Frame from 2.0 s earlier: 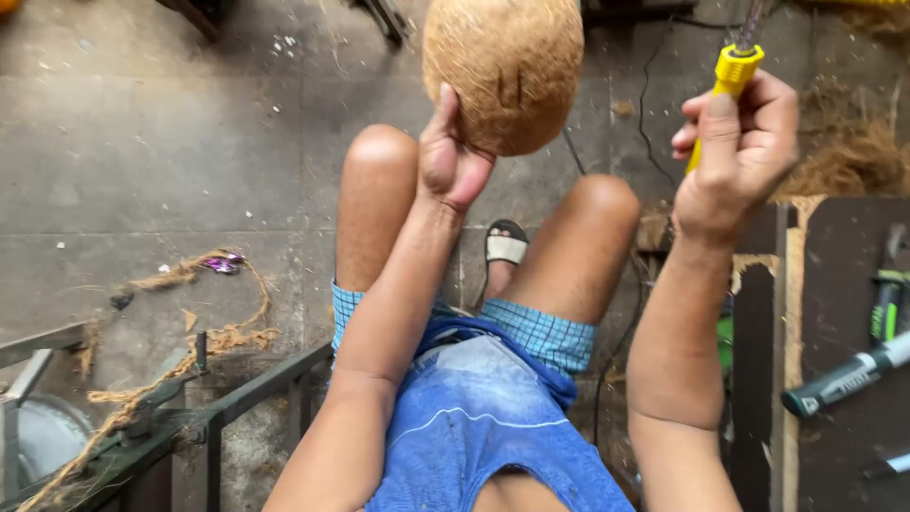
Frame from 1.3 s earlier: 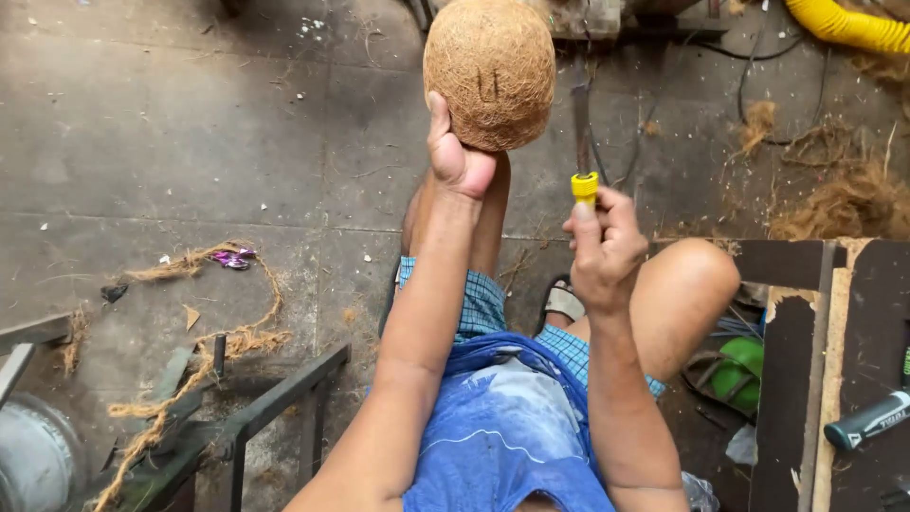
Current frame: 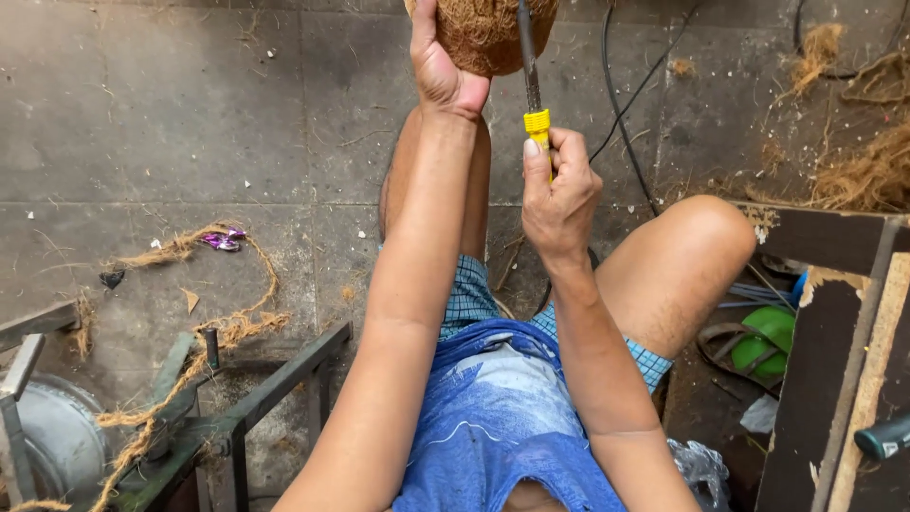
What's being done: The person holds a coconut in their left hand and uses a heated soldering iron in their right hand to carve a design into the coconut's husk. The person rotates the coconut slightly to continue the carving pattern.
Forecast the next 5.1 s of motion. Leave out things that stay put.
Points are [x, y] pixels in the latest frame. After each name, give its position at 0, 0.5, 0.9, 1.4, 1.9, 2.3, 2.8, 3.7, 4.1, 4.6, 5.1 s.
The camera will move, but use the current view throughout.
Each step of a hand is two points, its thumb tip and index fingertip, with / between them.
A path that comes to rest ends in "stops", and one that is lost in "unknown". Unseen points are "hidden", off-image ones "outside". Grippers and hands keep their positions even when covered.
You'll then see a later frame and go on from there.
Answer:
yellow-handled soldering iron: [537, 124] [521, 117] [528, 117] [523, 115] stops
right hand: [534, 144]/[542, 148] [519, 138]/[524, 141] [526, 135]/[528, 137] [522, 135]/[522, 137] [518, 134]/[519, 138] [517, 132]/[520, 137] [516, 132]/[518, 136] [516, 132]/[521, 139] stops

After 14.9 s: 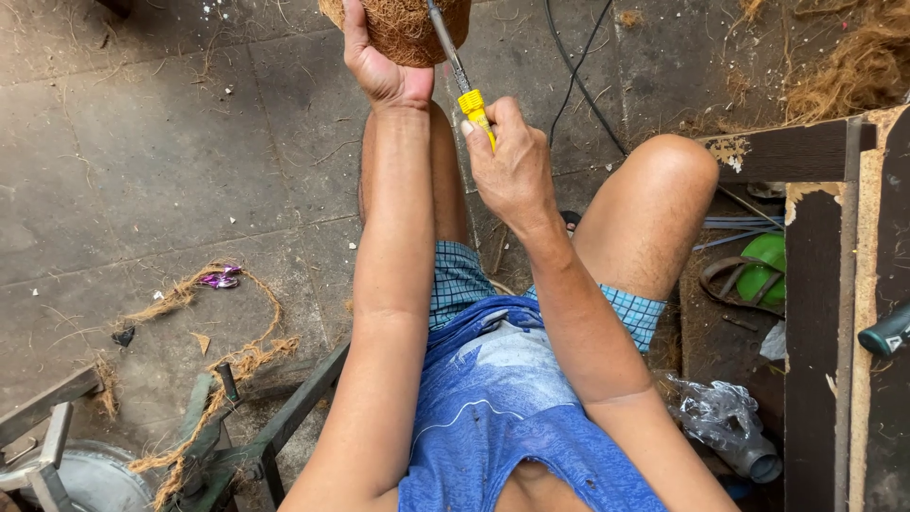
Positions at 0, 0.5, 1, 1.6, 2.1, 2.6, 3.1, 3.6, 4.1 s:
brown husked coconut: [398, 20] [399, 21] [397, 22] outside outside stops

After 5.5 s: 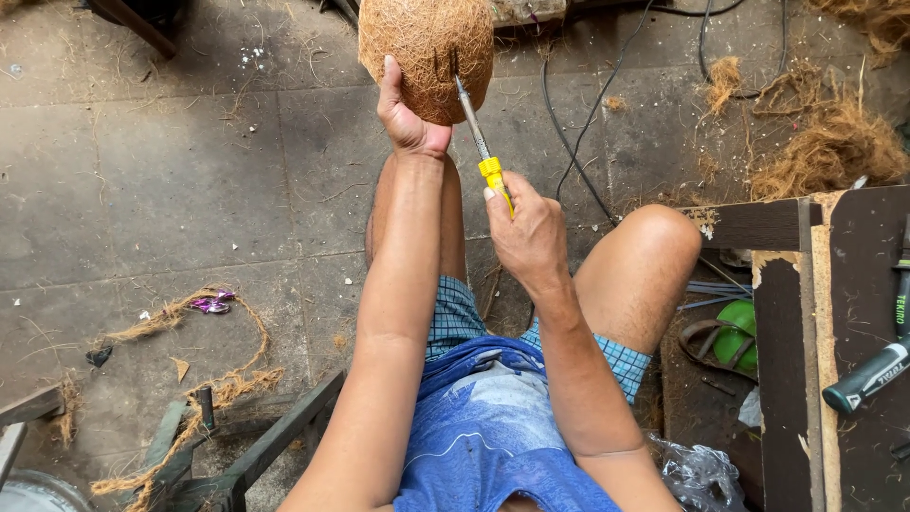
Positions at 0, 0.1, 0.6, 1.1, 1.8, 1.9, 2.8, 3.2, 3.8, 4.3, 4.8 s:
brown husked coconut: [425, 50] [425, 50] [426, 50] [433, 52] [459, 119] [457, 128] [418, 132] [433, 133] stops
yellow-handled soldering iron: [491, 168] [490, 168] [494, 168] [530, 155] [540, 118] [532, 125] [560, 149] [559, 150] [555, 147] [559, 140] [561, 141]
left hand: [389, 61]/[412, 36] [389, 61]/[412, 36] [391, 61]/[411, 36] [392, 63]/[408, 36] [414, 135]/[431, 112] [424, 148]/[434, 123] [418, 167]/[396, 130] [428, 163]/[404, 127] [427, 162]/[405, 126] [428, 161]/[411, 128] [431, 161]/[417, 127]
right hand: [493, 190]/[501, 203] [494, 190]/[501, 201] [497, 191]/[500, 200] [538, 181]/[531, 171] [537, 140]/[527, 127] [530, 143]/[522, 133] [567, 155]/[569, 135] [564, 152]/[567, 138] [561, 152]/[563, 134] [570, 146]/[568, 126] [574, 145]/[571, 127]

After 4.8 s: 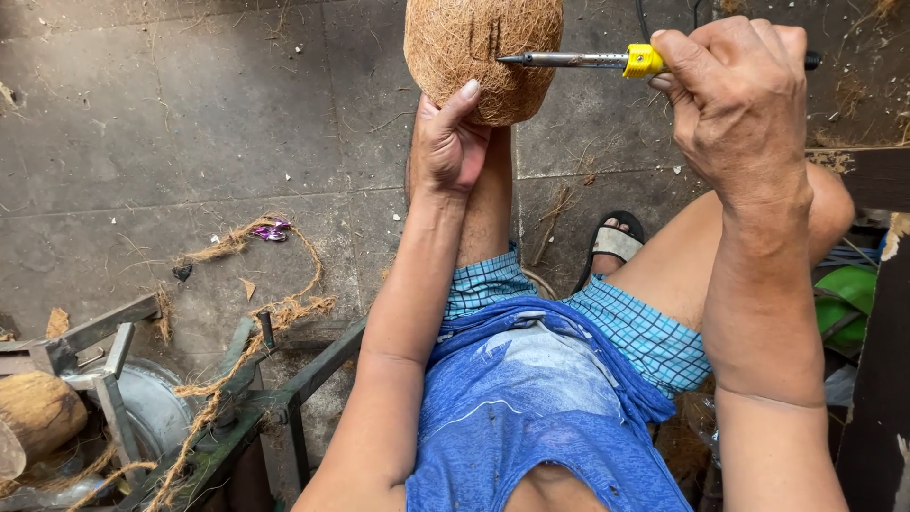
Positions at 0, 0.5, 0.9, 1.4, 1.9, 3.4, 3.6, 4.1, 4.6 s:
yellow-handled soldering iron: [643, 60] [647, 59] [648, 59] [649, 61] [649, 62] [664, 61] [666, 65] stops
right hand: [661, 65]/[660, 41] [665, 67]/[664, 39] [667, 67]/[663, 38] [669, 69]/[665, 42] [674, 70]/[665, 43] [674, 68]/[683, 42] [678, 67]/[685, 42] [683, 71]/[676, 44] [679, 77]/[677, 49]

